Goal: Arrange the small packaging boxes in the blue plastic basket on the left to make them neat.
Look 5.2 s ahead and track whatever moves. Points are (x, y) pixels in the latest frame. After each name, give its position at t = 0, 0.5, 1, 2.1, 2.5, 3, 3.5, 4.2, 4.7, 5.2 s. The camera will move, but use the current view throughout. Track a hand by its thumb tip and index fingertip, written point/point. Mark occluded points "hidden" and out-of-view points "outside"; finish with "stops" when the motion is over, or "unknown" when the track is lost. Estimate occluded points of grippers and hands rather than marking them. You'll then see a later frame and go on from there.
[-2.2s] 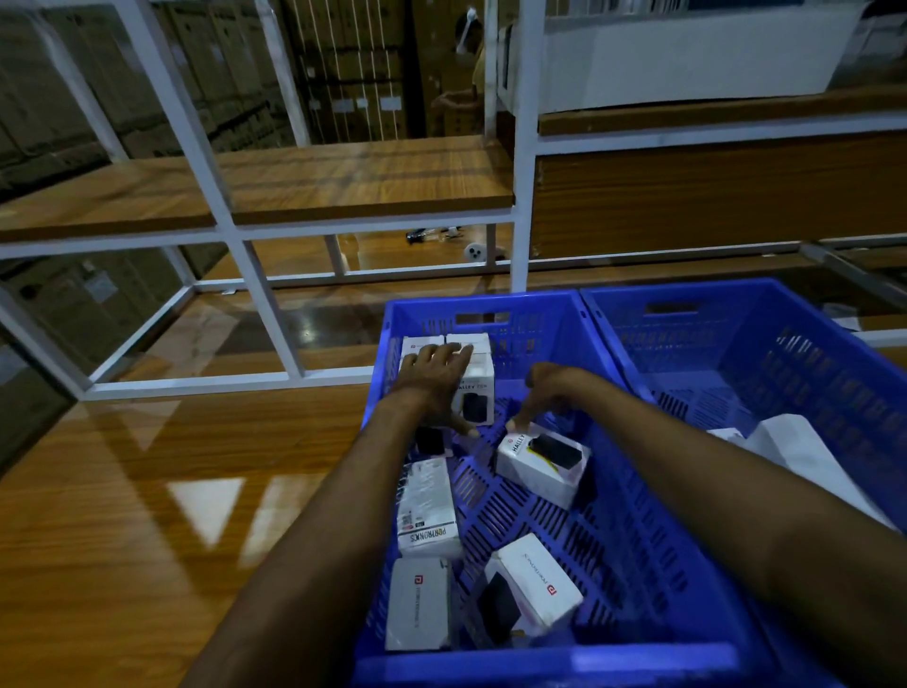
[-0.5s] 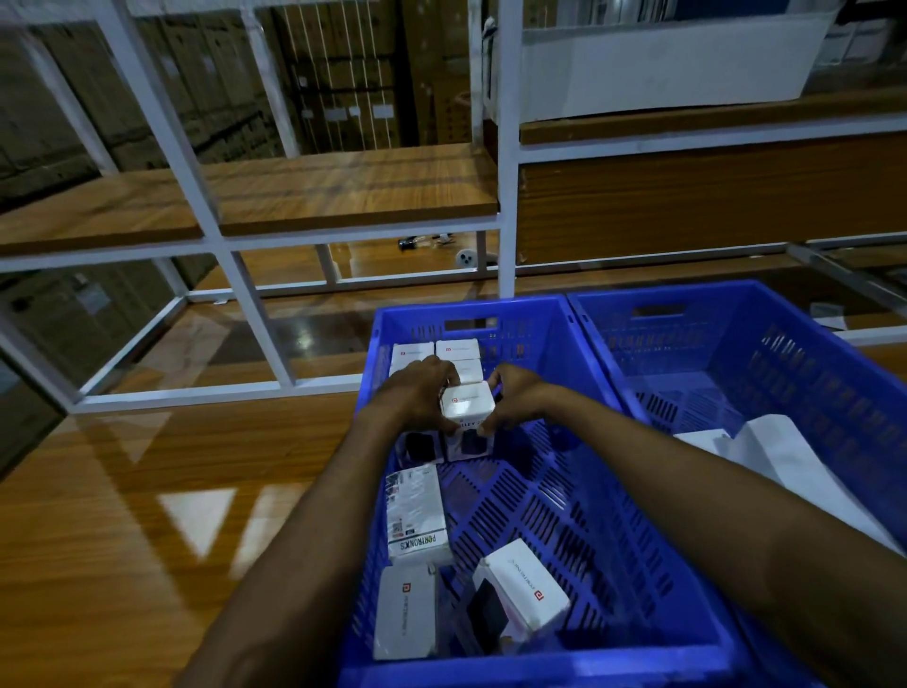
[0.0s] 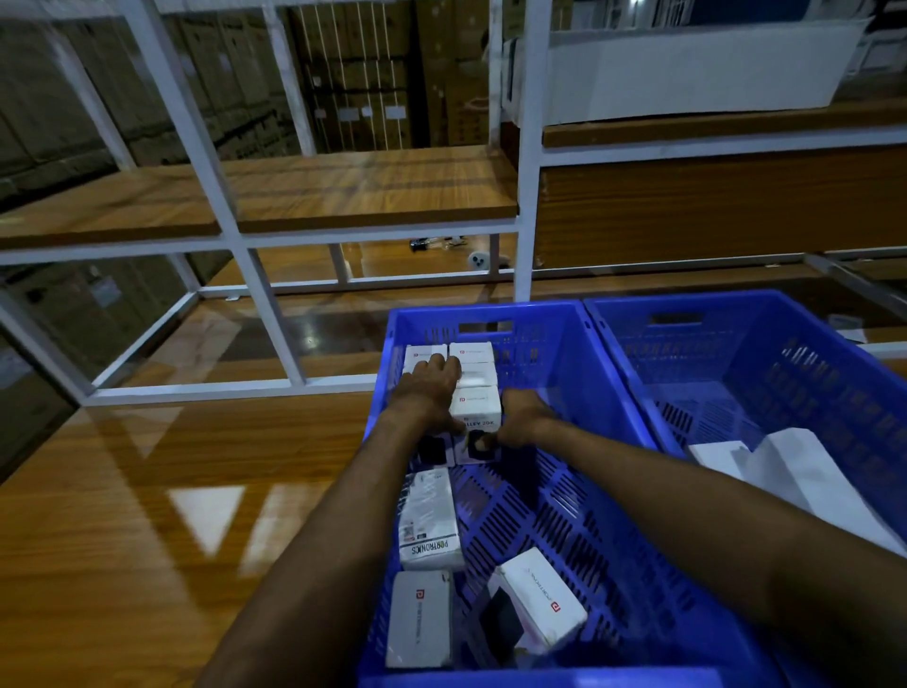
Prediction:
small white charger box: (429, 519) (429, 519) (429, 519) (444, 525) (477, 492) (507, 452) (517, 412) (529, 395) (536, 367) (523, 358)
left hand: (458, 435)/(451, 376) (453, 436)/(458, 376) (451, 426)/(442, 387) (417, 469)/(415, 467) (467, 410)/(431, 465) (490, 396)/(473, 450) (489, 397)/(476, 402) (520, 399)/(507, 355) (530, 366)/(526, 324) (516, 356)/(509, 327)
right hand: (480, 445)/(498, 415) (480, 441)/(496, 399) (500, 486)/(518, 487) (442, 502)/(451, 488) (459, 468)/(454, 450) (492, 427)/(480, 393) (504, 362)/(503, 390) (513, 369)/(515, 344) (541, 372)/(535, 327) (531, 365)/(519, 326)

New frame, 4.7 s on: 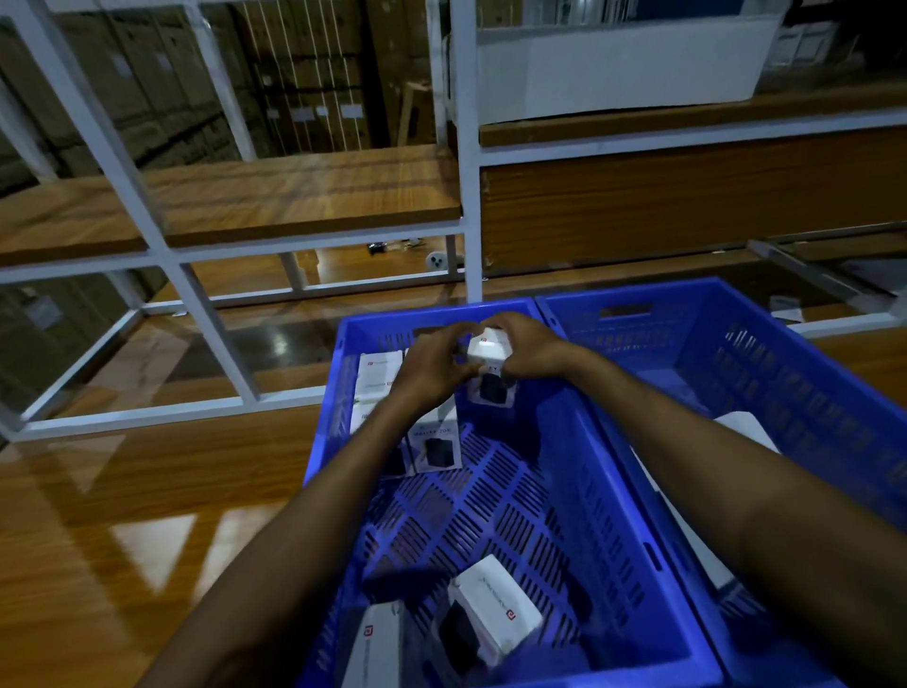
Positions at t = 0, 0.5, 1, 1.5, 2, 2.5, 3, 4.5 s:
small white charger box: (490, 369) (477, 358) (469, 372) (468, 375) (475, 371) (468, 367) stops
small white charger box: (486, 613) (486, 613) (486, 613) (486, 613) (486, 613) (486, 613) (490, 613) (460, 407)
left hand: (483, 369)/(477, 326) (471, 359)/(462, 330) (454, 359)/(453, 359) (451, 366)/(450, 365) (456, 363)/(453, 363) (445, 401)/(441, 407) (428, 539)/(439, 533) (444, 380)/(424, 369)
right hand: (495, 374)/(487, 329) (486, 367)/(472, 328) (482, 373)/(466, 336) (486, 372)/(467, 335) (490, 373)/(484, 344) (481, 434)/(483, 423) (456, 603)/(473, 583) (484, 357)/(474, 383)

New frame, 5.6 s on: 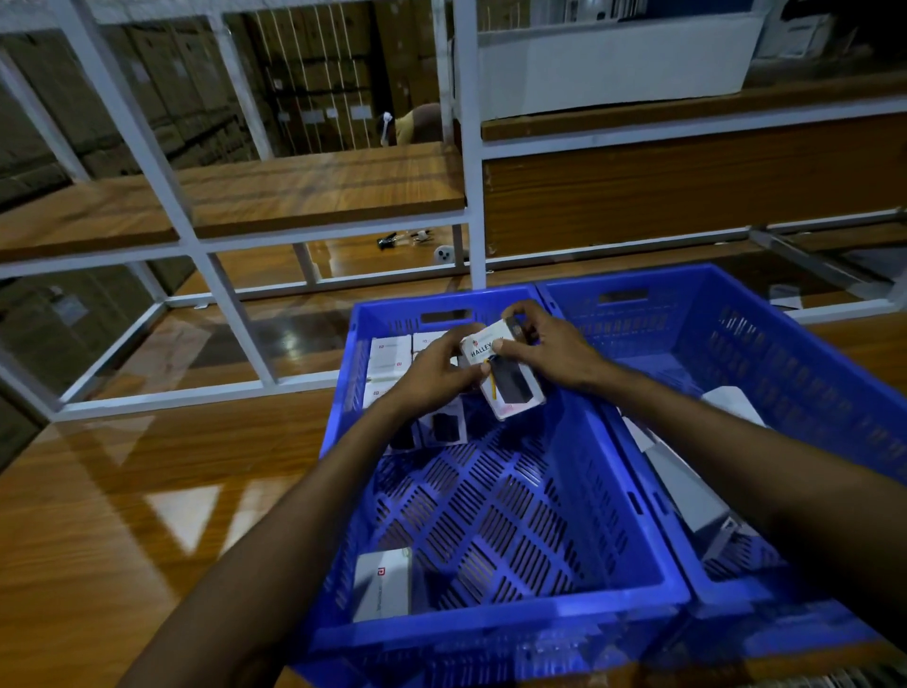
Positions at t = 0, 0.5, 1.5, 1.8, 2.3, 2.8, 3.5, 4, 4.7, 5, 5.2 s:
small white charger box: (503, 370) (501, 395) (478, 372) (480, 372) (480, 373) (479, 361) stops
small white charger box: (387, 584) (387, 584) (387, 584) (387, 584) (387, 584) (387, 584) (426, 574) (465, 576) (494, 471) (506, 420) (502, 413)
left hand: (486, 368)/(482, 333) (486, 393)/(483, 371) (478, 380)/(464, 376) (476, 383)/(463, 377) (474, 382)/(463, 373) (419, 403)/(424, 406) (381, 549)/(393, 534) (435, 567)/(421, 562) (487, 474)/(482, 427) (495, 430)/(484, 380) (493, 422)/(475, 379)
right hand: (495, 342)/(507, 320) (513, 412)/(499, 369) (492, 376)/(481, 330) (499, 379)/(483, 333) (496, 382)/(482, 334) (441, 436)/(453, 430) (423, 570)/(419, 557) (441, 555)/(468, 566) (511, 470)/(494, 435) (519, 431)/(500, 385) (519, 418)/(507, 376)

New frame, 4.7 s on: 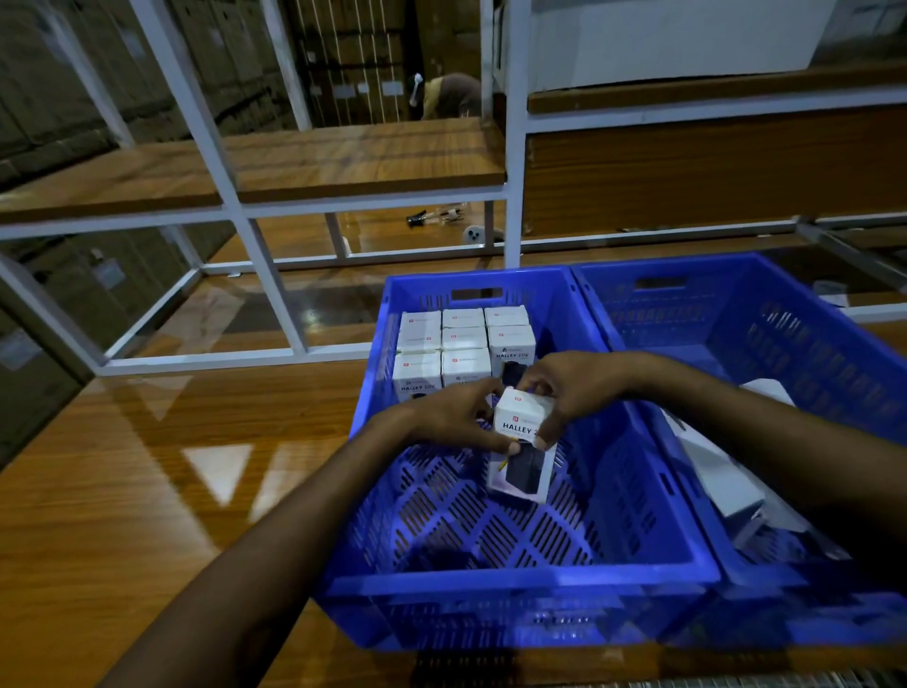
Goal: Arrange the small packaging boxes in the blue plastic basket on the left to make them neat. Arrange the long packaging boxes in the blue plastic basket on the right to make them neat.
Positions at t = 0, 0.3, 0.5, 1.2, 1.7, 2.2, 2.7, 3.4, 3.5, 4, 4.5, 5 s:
small white charger box: (523, 445) (536, 398) (532, 391) (514, 378) stops
left hand: (516, 447)/(511, 403) (525, 406)/(515, 357) (522, 399)/(506, 356) (505, 382)/(490, 340) (502, 387)/(493, 335) (491, 401)/(489, 327) (486, 397)/(488, 327) (497, 390)/(480, 311) (498, 369)/(474, 304) (480, 337)/(466, 326) (545, 343)/(542, 355) (722, 369)/(698, 355)
right hand: (540, 445)/(524, 411) (549, 408)/(531, 363) (548, 397)/(537, 355) (537, 391)/(532, 322) (513, 400)/(534, 358) (513, 398)/(536, 349) (516, 401)/(536, 354) (545, 392)/(545, 364) (549, 371)/(547, 345) (545, 327)/(547, 316) (646, 312)/(638, 309) (724, 382)/(712, 367)

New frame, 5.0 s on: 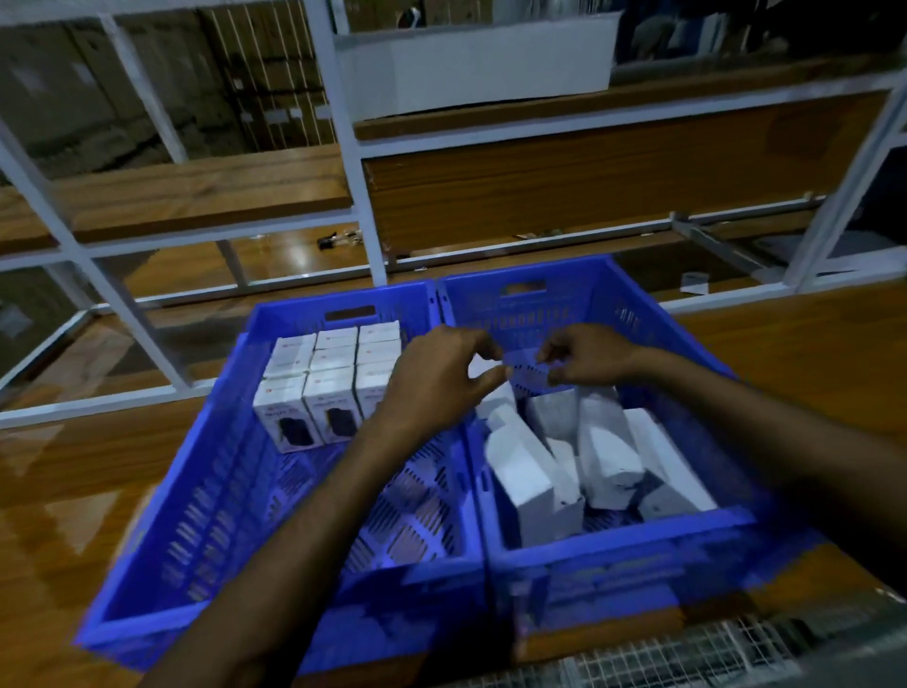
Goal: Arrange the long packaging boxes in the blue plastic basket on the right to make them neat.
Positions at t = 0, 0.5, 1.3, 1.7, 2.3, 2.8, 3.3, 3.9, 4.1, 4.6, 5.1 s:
long white box: (607, 447) (607, 443) (552, 339) (531, 334) (551, 320) (547, 336) (551, 338) (560, 327) stops
long white box: (561, 470) (561, 470) (561, 470) (561, 470) (561, 470) (561, 470) (561, 470) (561, 470) (576, 446) (579, 448) (588, 379)
left hand: (514, 368)/(502, 356) (596, 438)/(561, 423) (569, 366)/(519, 320) (528, 337)/(493, 322) (536, 344)/(519, 342) (540, 397)/(514, 368) (519, 396)/(509, 384) (535, 397)/(517, 396) (549, 418)/(519, 414) (551, 428)/(525, 434) (562, 330)/(555, 395)
right hand: (552, 378)/(545, 364) (569, 412)/(576, 387) (537, 311)/(536, 315) (512, 313)/(506, 324) (522, 317)/(521, 332) (514, 336)/(522, 351) (528, 357)/(531, 365) (556, 365)/(563, 369) (564, 400)/(571, 392) (563, 416)/(565, 402) (567, 341)/(573, 350)

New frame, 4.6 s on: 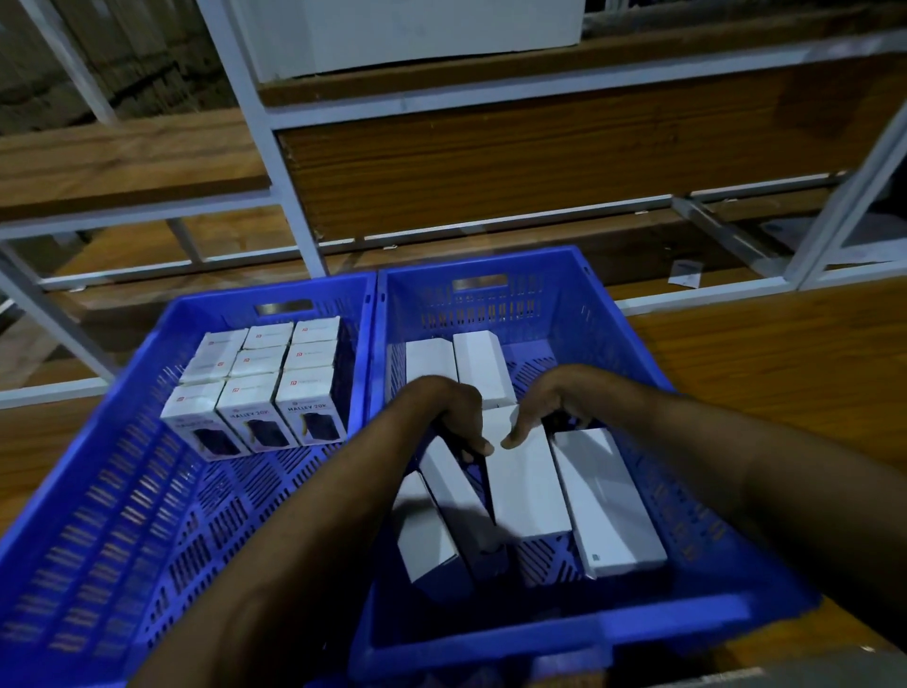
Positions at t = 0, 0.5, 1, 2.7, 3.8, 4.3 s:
long white box: (524, 474) (529, 407) (524, 359) (536, 357) (527, 381) (527, 381)
long white box: (462, 506) (462, 506) (462, 506) (462, 506) (471, 503) (498, 526)
left hand: (492, 453)/(466, 455) (502, 347)/(496, 418) (491, 323)/(513, 355) (518, 406)/(506, 381) (428, 428)/(439, 416) (442, 440)/(458, 436)
right hand: (505, 440)/(516, 418) (505, 362)/(518, 368) (532, 373)/(494, 342) (543, 381)/(543, 379) (441, 467)/(469, 457) (451, 487)/(490, 480)

